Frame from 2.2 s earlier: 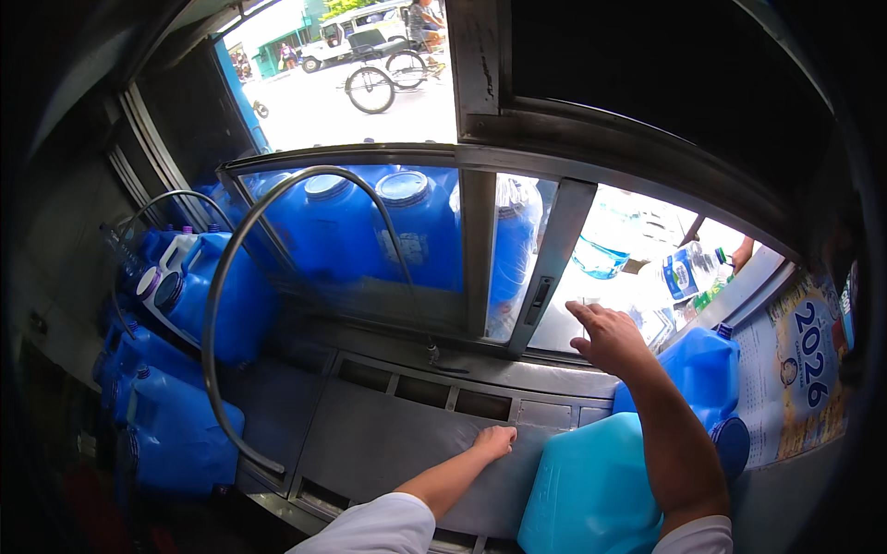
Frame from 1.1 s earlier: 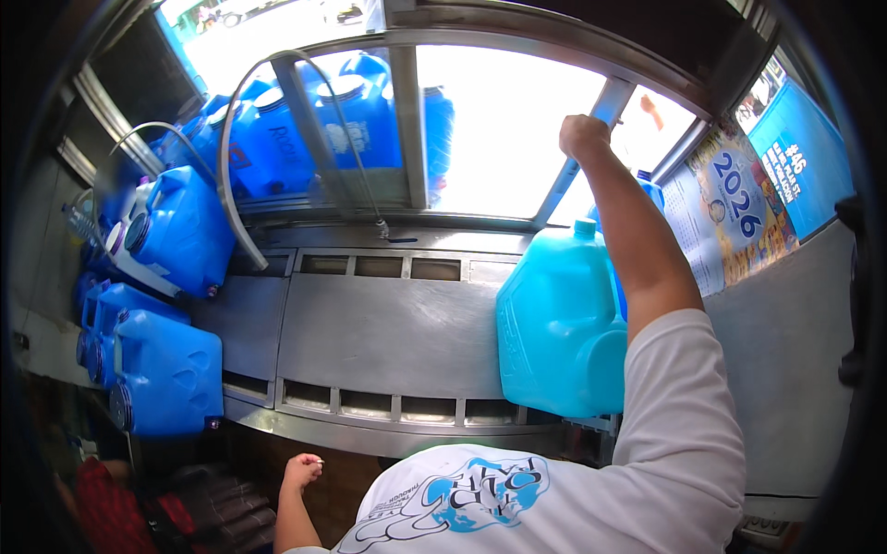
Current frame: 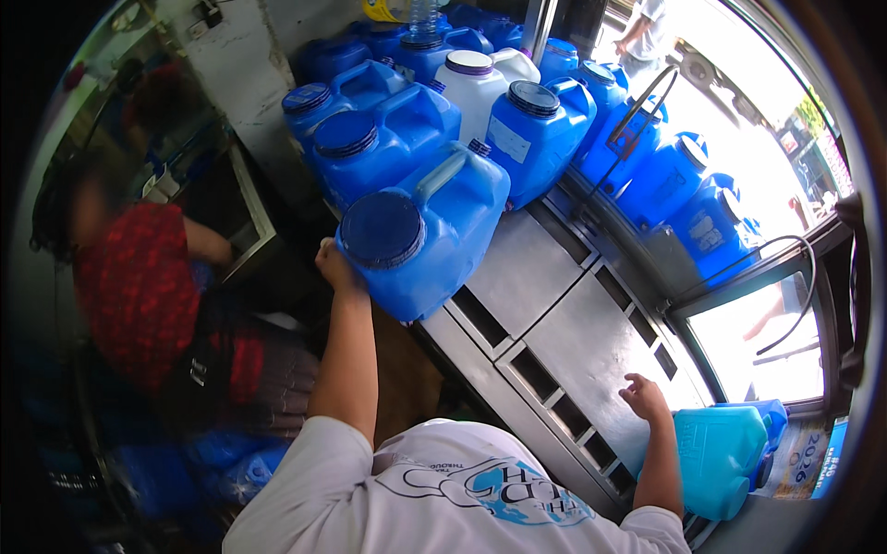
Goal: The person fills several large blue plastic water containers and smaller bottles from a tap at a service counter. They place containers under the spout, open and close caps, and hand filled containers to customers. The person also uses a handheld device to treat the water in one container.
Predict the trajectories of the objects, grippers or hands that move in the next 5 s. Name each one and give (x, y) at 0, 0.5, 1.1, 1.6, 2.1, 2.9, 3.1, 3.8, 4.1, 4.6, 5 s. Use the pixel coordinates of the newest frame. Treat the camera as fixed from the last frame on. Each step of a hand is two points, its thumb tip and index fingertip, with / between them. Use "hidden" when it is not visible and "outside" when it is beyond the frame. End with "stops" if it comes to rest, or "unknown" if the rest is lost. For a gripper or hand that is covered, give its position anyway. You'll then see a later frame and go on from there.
teal water container: (717, 457) (717, 457) (717, 457) (717, 457) (717, 457) (704, 458) (702, 466) (677, 400) (674, 377) (675, 379) (664, 377)
round teal lid: (730, 498) (730, 498) (730, 498) (730, 498) (730, 498) (730, 498) (727, 513) (677, 449) (671, 430) (674, 416) (689, 414)
left hand: (335, 239)/(341, 242) (369, 218)/(370, 220) (306, 150)/(305, 154) (262, 115)/(263, 113) (400, 247)/(433, 174) (455, 266)/(458, 191) (516, 337)/(522, 270) (635, 477)/(683, 414) (632, 443)/(666, 372) (634, 436)/(666, 383) (632, 432)/(665, 379)
right hand: (621, 393)/(627, 379) (559, 191)/(563, 192) (544, 170)/(563, 166) (526, 175)/(544, 165) (490, 247)/(514, 230) (715, 462)/(727, 462) (743, 458)/(758, 456) (699, 382)/(708, 362) (650, 419)/(679, 380) (649, 417)/(659, 392) (663, 411)/(665, 397)

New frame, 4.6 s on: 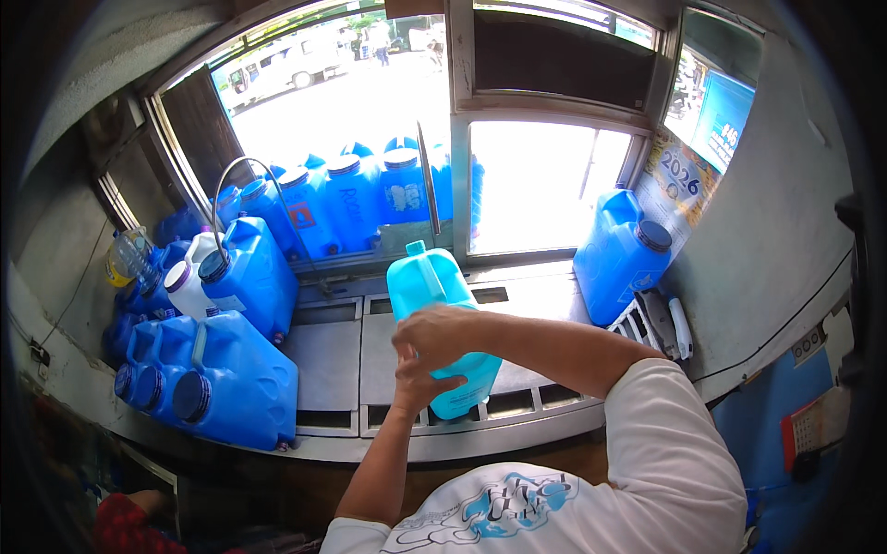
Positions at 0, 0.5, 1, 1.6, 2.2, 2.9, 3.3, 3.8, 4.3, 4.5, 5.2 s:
teal water container: (441, 316) (443, 321) (443, 310) (451, 274) (445, 276) (441, 297) (447, 299) (439, 303) stops
round teal lid: (430, 346) (438, 330) (484, 285) (511, 360) stops
left hand: (462, 381)/(430, 328) (462, 379)/(425, 328) (457, 371)/(404, 305) (453, 376)/(411, 303) (461, 372)/(418, 300) (451, 347)/(415, 292) (444, 328)/(414, 278) (414, 336)/(386, 301) (435, 468)/(414, 457) (463, 467)/(442, 455) (460, 485)/(437, 473)
right hand: (413, 369)/(414, 344) (409, 356)/(421, 341) (493, 280)/(469, 262) (482, 313)/(485, 311) (453, 272)/(458, 272) (486, 304)/(480, 300) (491, 315)/(486, 316) (613, 408)/(616, 403) (641, 419)/(640, 417) (656, 414)/(654, 410) (652, 379)/(651, 376)

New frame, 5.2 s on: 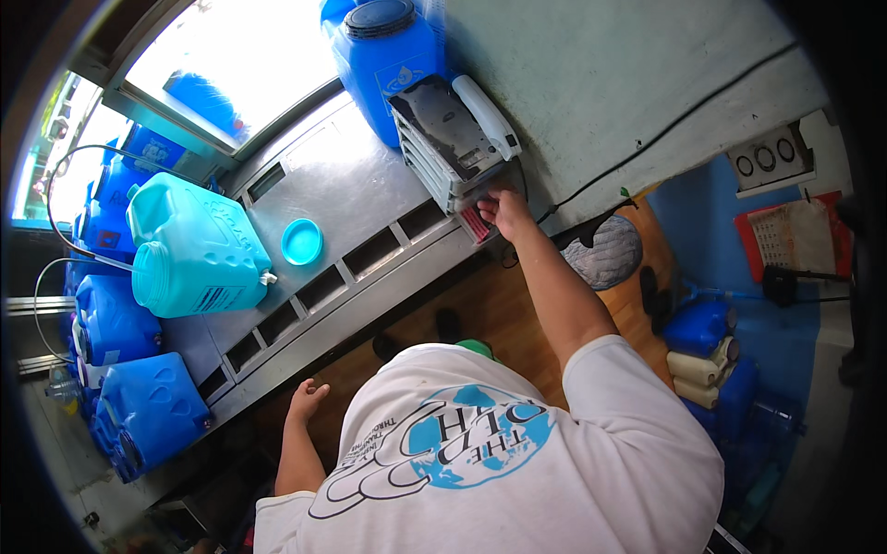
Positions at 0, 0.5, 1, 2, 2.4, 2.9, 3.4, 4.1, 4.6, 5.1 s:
white corded heat gun: (485, 116) (485, 116) (485, 116) (485, 116) (485, 114) (509, 106) (433, 125) (328, 157) (304, 167) (263, 181)
purple plastic cap seal: hidden hidden hidden (389, 289) (252, 364) (129, 248) (140, 183) (143, 182) (149, 186) (150, 187)
left hand: (327, 388)/(311, 380) (330, 380)/(324, 387) (331, 374)/(322, 369) (381, 294)/(380, 281) (250, 362)/(247, 359) (127, 249)/(126, 249) (140, 189)/(140, 191) (146, 184)/(147, 183) stops
right hand: (492, 191)/(490, 187) (486, 204)/(490, 192) (495, 189)/(496, 186) (503, 250)/(506, 249) (507, 162)/(508, 141) (521, 139)/(539, 117) (457, 159)/(469, 143) (356, 183)/(363, 156) (333, 187)/(338, 166) (294, 193)/(298, 178)

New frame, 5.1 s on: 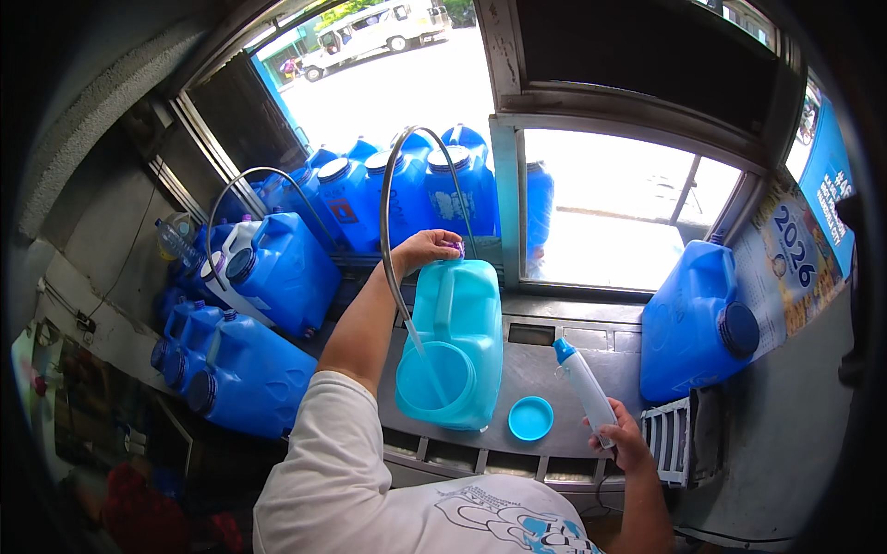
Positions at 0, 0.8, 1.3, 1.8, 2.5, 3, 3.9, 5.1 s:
white corded heat gun: (586, 389) (587, 396) (579, 349) (544, 297) (530, 273) (528, 273) (528, 266) (523, 265)
left hand: (461, 252)/(461, 241) (469, 260)/(446, 243) (466, 246)/(449, 235) (449, 250)/(450, 235) (450, 254)/(450, 244) (449, 254)/(450, 244) (440, 255)/(444, 230) (441, 257)/(445, 232)
right hand: (606, 429)/(601, 402) (599, 431)/(599, 405) (599, 386)/(596, 355) (586, 312)/(560, 295) (557, 295)/(549, 271) (555, 295)/(548, 270) (552, 287)/(545, 260) (549, 283)/(542, 257)

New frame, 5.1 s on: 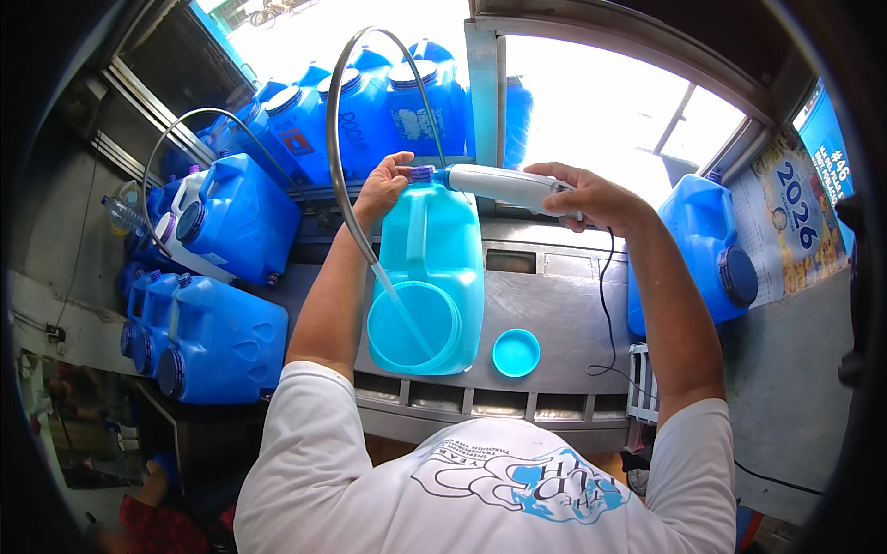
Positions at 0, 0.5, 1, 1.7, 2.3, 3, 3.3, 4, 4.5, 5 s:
white corded heat gun: (504, 187) (503, 172) (507, 169) (502, 181) (504, 156) (514, 175) (512, 182) (714, 373) stops
left hand: (408, 181)/(411, 153) (408, 182)/(413, 152) (411, 183)/(416, 152) (411, 181)/(417, 154) (407, 182)/(413, 155) (428, 168)/(425, 157) (424, 172)/(426, 160) stops
right hand: (542, 208)/(529, 177) (535, 194)/(526, 166) (536, 187)/(529, 160) (541, 196)/(525, 167) (537, 174)/(524, 146) (549, 192)/(537, 166) (554, 199)/(540, 177) (714, 422)/(725, 384) (712, 398)/(718, 380) (699, 402)/(719, 390)

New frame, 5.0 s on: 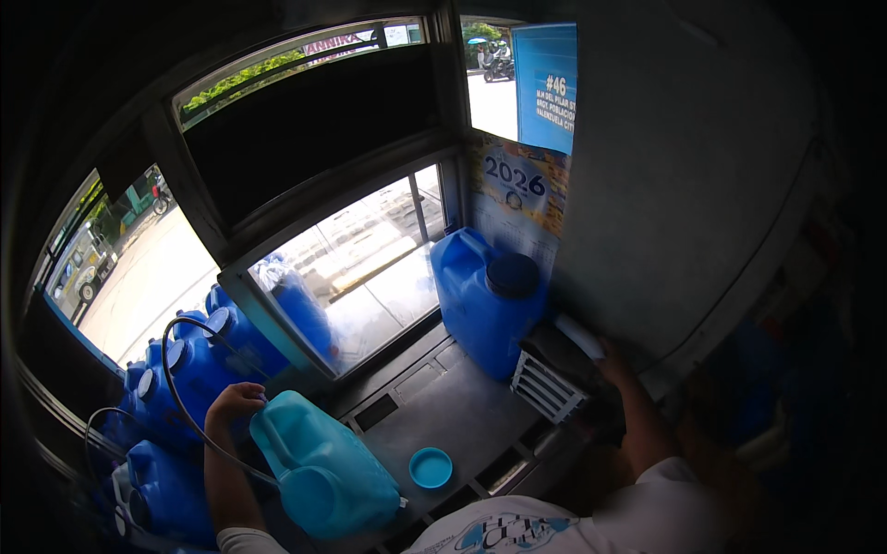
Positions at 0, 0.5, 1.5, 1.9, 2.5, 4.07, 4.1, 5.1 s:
left hand: (264, 401)/(262, 391) (280, 394)/(273, 386) (274, 396)/(275, 385) (277, 395)/(276, 387) (279, 387)/(268, 401) outside outside (478, 551)/outside
right hand: (595, 360)/(602, 336) (611, 362)/(620, 339) (620, 371)/(625, 354) (617, 372)/(622, 356) (614, 374)/(618, 359) (606, 407)/(601, 402) (603, 408)/(597, 403) (578, 401)/(574, 397)

